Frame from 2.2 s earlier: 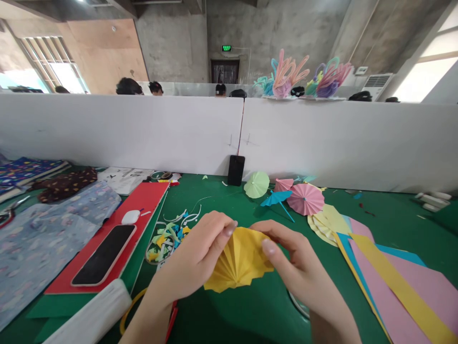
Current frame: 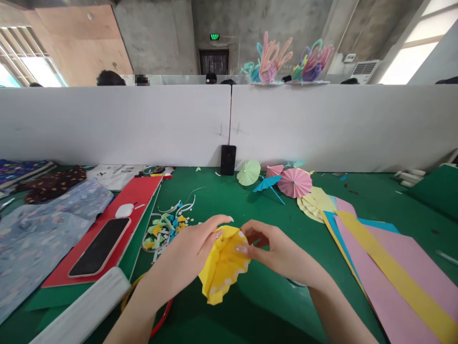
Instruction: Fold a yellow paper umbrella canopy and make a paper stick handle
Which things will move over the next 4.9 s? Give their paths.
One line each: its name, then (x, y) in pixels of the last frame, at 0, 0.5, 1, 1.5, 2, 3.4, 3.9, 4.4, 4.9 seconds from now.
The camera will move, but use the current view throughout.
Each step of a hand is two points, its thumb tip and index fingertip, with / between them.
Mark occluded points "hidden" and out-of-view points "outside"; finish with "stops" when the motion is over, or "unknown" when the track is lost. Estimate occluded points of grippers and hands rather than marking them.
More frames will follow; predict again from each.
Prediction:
yellow pleated paper canopy: (224, 263) (233, 272) (237, 285) (236, 287) (236, 289) (233, 289) (233, 288) (233, 288) (238, 265)
left hand: (216, 231)/(230, 221) (223, 251)/(229, 255) (234, 263)/(234, 262) (232, 262)/(233, 263) (230, 262)/(233, 264) (232, 265)/(234, 267) (229, 264)/(235, 267) (229, 262)/(234, 265) (207, 226)/(207, 232)
right hand: (239, 245)/(239, 245) (245, 253)/(237, 259) (243, 264)/(237, 271) (241, 267)/(236, 272) (243, 267)/(238, 273) (243, 265)/(237, 268) (243, 268)/(237, 270) (244, 265)/(238, 266) (250, 239)/(246, 249)

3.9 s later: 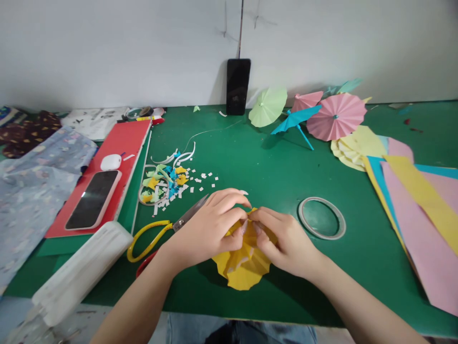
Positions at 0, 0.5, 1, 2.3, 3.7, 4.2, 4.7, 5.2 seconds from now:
yellow pleated paper canopy: (243, 253) (244, 253) (250, 228) (258, 155) (241, 164) (244, 166) (249, 178) (253, 189)
left hand: (239, 226)/(246, 229) (238, 224)/(244, 227) (206, 180)/(208, 187) (243, 133)/(244, 136) (206, 138)/(231, 138) (226, 150)/(233, 149) (227, 157)/(234, 161) (226, 170)/(237, 173)
right hand: (258, 230)/(249, 231) (259, 226)/(250, 228) (269, 196)/(261, 208) (272, 139)/(251, 136) (252, 131)/(241, 146) (254, 146)/(231, 151) (261, 159)/(241, 172) (267, 163)/(242, 179)

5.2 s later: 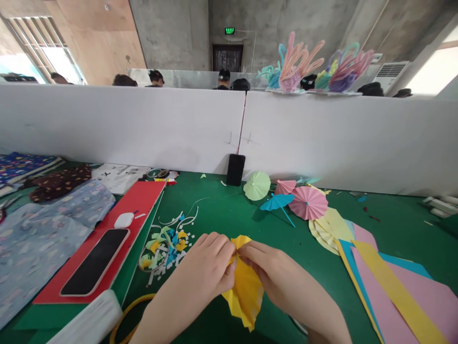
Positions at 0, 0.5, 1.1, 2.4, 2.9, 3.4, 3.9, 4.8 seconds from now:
yellow pleated paper canopy: (243, 282) (263, 340) outside outside outside outside outside outside
left hand: (227, 262)/(234, 265) (241, 299)/(244, 310) (240, 328)/(241, 334) (236, 321)/(230, 326) (233, 327)/(231, 334) (234, 330)/(228, 342) (231, 327)/(226, 342) (228, 286)/(223, 292)
right hand: (253, 262)/(237, 272) (272, 313)/(256, 327) (253, 335)/outside (244, 320)/(235, 322) (252, 326)/(235, 326) (250, 328)/(236, 331) (252, 330)/(235, 333) (252, 321)/(235, 311)

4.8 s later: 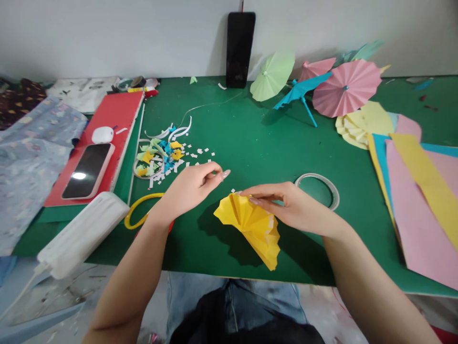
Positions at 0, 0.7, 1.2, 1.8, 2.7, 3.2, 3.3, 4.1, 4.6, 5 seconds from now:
yellow pleated paper canopy: (250, 227) (251, 225) (245, 223) (249, 217) (259, 221) (258, 224) (258, 225) (256, 230) stops
left hand: (226, 176)/(221, 184) (237, 184)/(232, 194) (236, 201)/(229, 204) (235, 187)/(234, 188) (244, 203)/(238, 209) (241, 209)/(233, 214) (241, 210)/(233, 215) (237, 214)/(231, 220) (235, 217)/(226, 220) (232, 216)/(225, 221)
right hand: (253, 201)/(234, 195) (254, 200)/(235, 195) (249, 206)/(239, 195) (252, 196)/(239, 195) (262, 202)/(242, 206) (261, 208)/(240, 208) (260, 209)/(240, 211) (259, 212)/(236, 215) stops

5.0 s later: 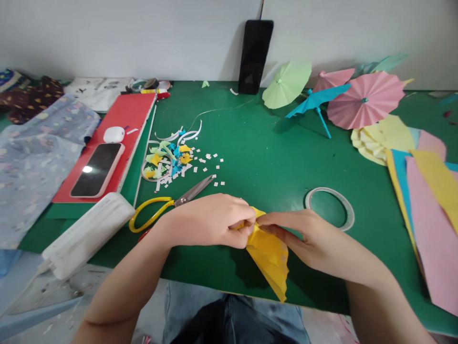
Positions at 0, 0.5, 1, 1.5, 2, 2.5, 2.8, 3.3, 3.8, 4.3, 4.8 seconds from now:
yellow pleated paper canopy: (266, 251) (260, 242) (271, 238) (271, 243) (271, 243) (271, 244) (270, 244) (267, 244) (264, 239) (265, 238) (263, 245)
left hand: (241, 230)/(235, 236) (229, 175)/(219, 186) (249, 221)/(246, 229) (248, 220)/(246, 224) (247, 224)/(244, 228) (243, 224)/(243, 230) (244, 223)/(240, 228) (242, 224)/(239, 227) (228, 179)/(216, 187) (242, 193)/(236, 199) (225, 170)/(218, 182)
right hand: (271, 229)/(247, 231) (265, 219)/(252, 211) (266, 214)/(258, 222) (269, 217)/(249, 217) (269, 219)/(248, 221) (270, 220)/(248, 222) (269, 221)/(248, 222) (271, 221)/(248, 220) (269, 218)/(252, 209) (270, 222)/(255, 194) (269, 227)/(253, 200)

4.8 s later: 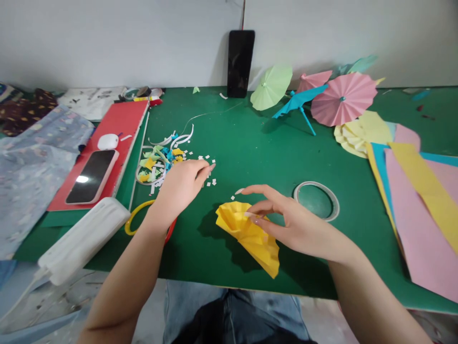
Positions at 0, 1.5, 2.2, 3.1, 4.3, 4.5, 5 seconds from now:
yellow pleated paper canopy: (250, 236) (266, 274) (286, 315) outside outside outside (308, 338)
scissors with yellow and red handles: (150, 214) (155, 229) (255, 224) (228, 274) stops
small white paper scraps: (206, 161) (206, 161) (196, 165) (173, 165) (170, 169) (162, 156) (164, 162)
left hand: (214, 170)/(209, 181) (171, 235)/(162, 208) (232, 196)/(238, 174) (232, 189)/(234, 173) (212, 193)/(212, 179) (208, 174)/(206, 160) (191, 221)/(185, 201)
right hand: (256, 219)/(240, 195) (263, 248)/(240, 221) (278, 286)/(256, 258) outside/(272, 315) outside outside (316, 305)/(307, 286)

